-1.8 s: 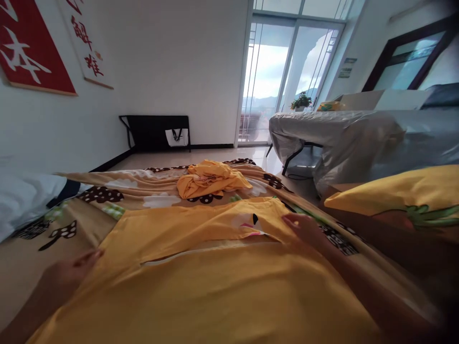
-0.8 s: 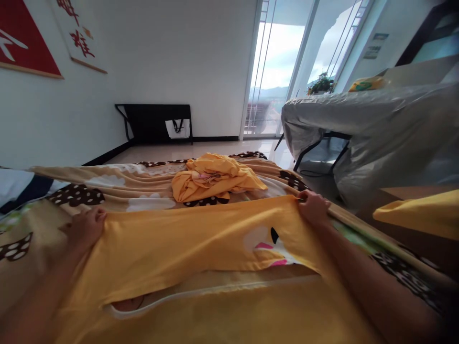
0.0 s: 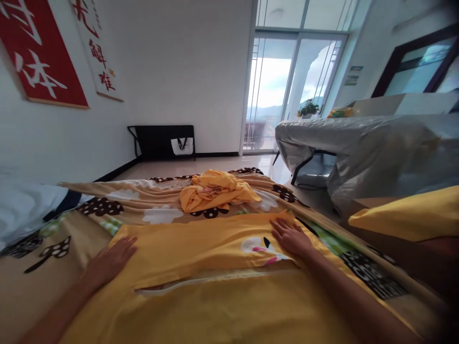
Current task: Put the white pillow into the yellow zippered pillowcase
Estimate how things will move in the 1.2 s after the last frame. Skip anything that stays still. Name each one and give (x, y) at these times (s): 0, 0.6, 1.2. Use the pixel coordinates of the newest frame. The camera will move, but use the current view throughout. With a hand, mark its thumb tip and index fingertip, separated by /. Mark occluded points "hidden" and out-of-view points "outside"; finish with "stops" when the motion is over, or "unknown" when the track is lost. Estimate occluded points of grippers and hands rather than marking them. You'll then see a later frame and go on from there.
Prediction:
yellow zippered pillowcase: (212, 282) (215, 282) (226, 277)
left hand: (132, 249)/(137, 240) (214, 255)/(223, 240) (205, 235)/(216, 225)
right hand: (274, 230)/(271, 221) (213, 290)/(205, 281) (215, 317)/(214, 315)

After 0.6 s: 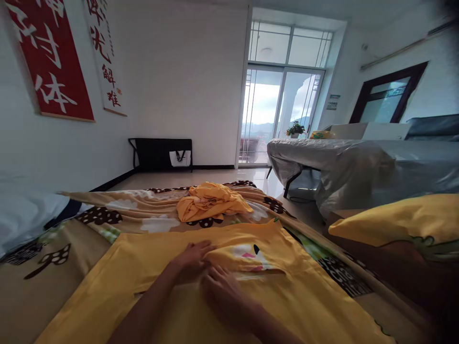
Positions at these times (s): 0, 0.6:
yellow zippered pillowcase: (208, 287) (219, 280)
left hand: (208, 261)/(217, 247) (200, 242)/(211, 233)
right hand: (207, 292)/(199, 285) (208, 314)/(207, 314)

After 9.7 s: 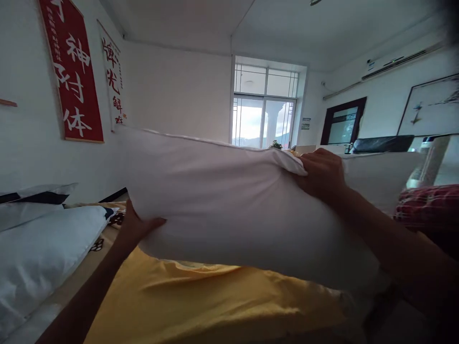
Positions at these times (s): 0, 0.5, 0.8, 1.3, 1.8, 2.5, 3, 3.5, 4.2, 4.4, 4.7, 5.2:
white pillow: (255, 210) (240, 237) (234, 239) (253, 227) (257, 228) (260, 228) (266, 229) (263, 231) (262, 219) (268, 199) (290, 237) (279, 259)
left hand: (164, 216)/(143, 194) (192, 246)/(186, 232) (185, 253)/(181, 244) unknown

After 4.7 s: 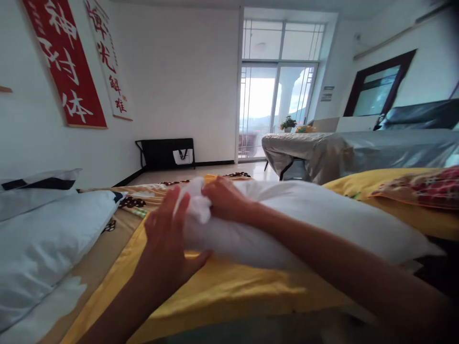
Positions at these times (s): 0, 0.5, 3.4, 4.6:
yellow zippered pillowcase: (219, 282) (219, 282) (190, 258) (180, 260)
white pillow: (305, 225) (289, 246) hidden (241, 178)
left hand: (203, 244)/(187, 198) (190, 252)/(188, 249) (180, 240)/(186, 243) (181, 218)/(184, 220)
right hand: (208, 204)/(211, 206) (200, 258)/(197, 242) unknown

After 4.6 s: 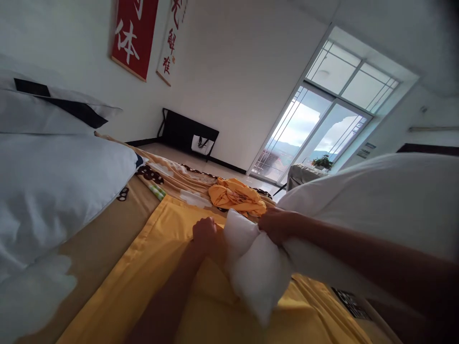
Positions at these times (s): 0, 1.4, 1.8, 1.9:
yellow zippered pillowcase: (204, 287) hidden hidden outside
white pillow: (351, 225) (377, 240) hidden hidden
right hand: (275, 239)/(268, 236) (263, 234)/(263, 232) unknown

